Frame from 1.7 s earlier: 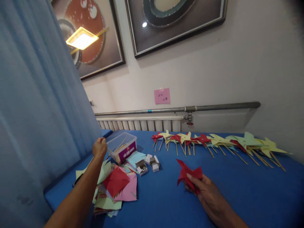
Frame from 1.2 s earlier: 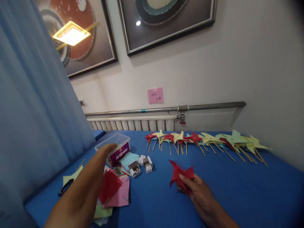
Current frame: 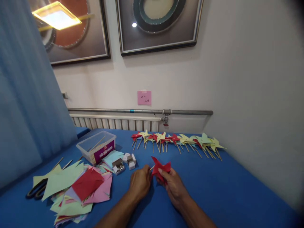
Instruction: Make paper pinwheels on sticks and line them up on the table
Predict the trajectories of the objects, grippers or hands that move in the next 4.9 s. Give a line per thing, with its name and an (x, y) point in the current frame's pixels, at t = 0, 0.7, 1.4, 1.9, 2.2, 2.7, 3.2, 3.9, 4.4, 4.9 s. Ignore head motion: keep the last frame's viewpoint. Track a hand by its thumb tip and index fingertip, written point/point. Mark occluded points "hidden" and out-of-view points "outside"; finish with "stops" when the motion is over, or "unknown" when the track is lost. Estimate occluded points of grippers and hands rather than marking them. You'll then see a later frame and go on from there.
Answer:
left hand: (152, 171)/(151, 175) (151, 175)/(152, 182) (151, 174)/(151, 181) (149, 174)/(151, 180) (149, 174)/(151, 180) (150, 174)/(150, 180) (150, 174)/(151, 181) (151, 173)/(152, 181) (151, 173)/(152, 181) (152, 176)/(149, 182)

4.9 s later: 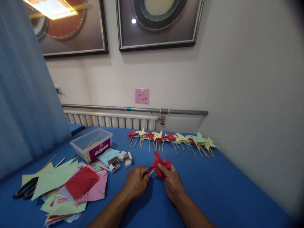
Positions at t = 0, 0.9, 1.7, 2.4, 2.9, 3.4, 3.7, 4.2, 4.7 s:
red paper pinwheel: (159, 165) (154, 158) (145, 150) (176, 135) (182, 136) stops
thin wooden stick: (151, 172) (149, 166) (143, 163) (177, 146) (184, 146) stops
lavender paper square: (65, 192) (65, 192) (65, 192) (65, 192) (65, 192) (65, 192) (65, 192) (65, 192) (74, 184)
left hand: (148, 175)/(145, 180) (151, 169)/(145, 175) (147, 162)/(143, 169) (152, 174)/(150, 179) (151, 176)/(150, 181) (151, 177)/(151, 182) (152, 183)/(154, 186) (95, 195)/(100, 195) (79, 188)/(82, 188)
right hand: (157, 162)/(160, 163) (164, 156)/(161, 160) (143, 177)/(143, 183) (178, 152)/(177, 157) (185, 151)/(183, 154) unknown

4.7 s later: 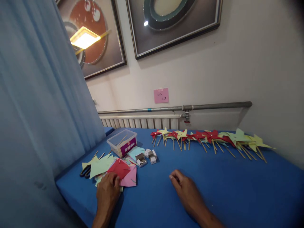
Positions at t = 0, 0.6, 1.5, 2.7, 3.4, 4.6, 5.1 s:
red paper square: (119, 168) (114, 160) (171, 169) (173, 168) (170, 168) (176, 168) (181, 171)
lavender paper square: (113, 172) (119, 166) (148, 172) (150, 170) (124, 170) stops
left hand: (117, 176)/(118, 177) (110, 167)/(112, 167) (169, 188)/(176, 187) (146, 175)/(144, 165) (117, 164)/(112, 159) (170, 159)/(167, 160) (169, 164)/(177, 168)
right hand: (170, 175)/(172, 183) (169, 173)/(170, 181) (169, 167)/(167, 168) (176, 164)/(174, 165) (174, 165)/(171, 165) unknown

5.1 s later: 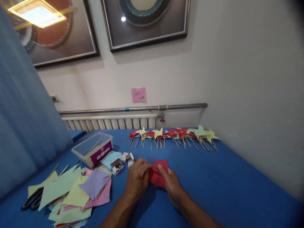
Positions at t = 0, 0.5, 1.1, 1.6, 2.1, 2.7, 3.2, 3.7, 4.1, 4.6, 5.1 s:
red paper square: (158, 174) (159, 173) (153, 172) (150, 170) (149, 170) (153, 172) (153, 174) (153, 174) (156, 172) stops
left hand: (147, 167)/(154, 169) (149, 169)/(155, 171) (152, 171)/(148, 172) (148, 165)/(142, 169) (148, 167)/(142, 170) (154, 168)/(148, 173) (153, 170)/(148, 172) (154, 168)/(148, 173) (154, 169)/(150, 172) (155, 168)/(151, 172) (154, 164)/(152, 170)

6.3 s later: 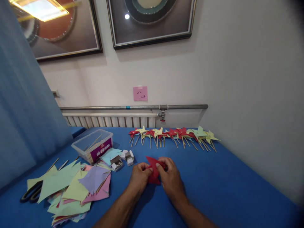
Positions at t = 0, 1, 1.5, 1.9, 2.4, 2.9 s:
red paper square: (154, 170) (153, 169) (153, 170) (152, 173) (154, 172) (154, 178)
left hand: (155, 167)/(151, 171) (152, 165)/(148, 168) (153, 171)/(150, 173) (153, 170)/(149, 172) (153, 171)/(149, 173) (151, 175)/(150, 175)
right hand: (158, 163)/(157, 163) (160, 161)/(158, 160) (156, 165)/(155, 167) (156, 165)/(154, 166) (158, 164)/(154, 165) (160, 174)/(155, 168)

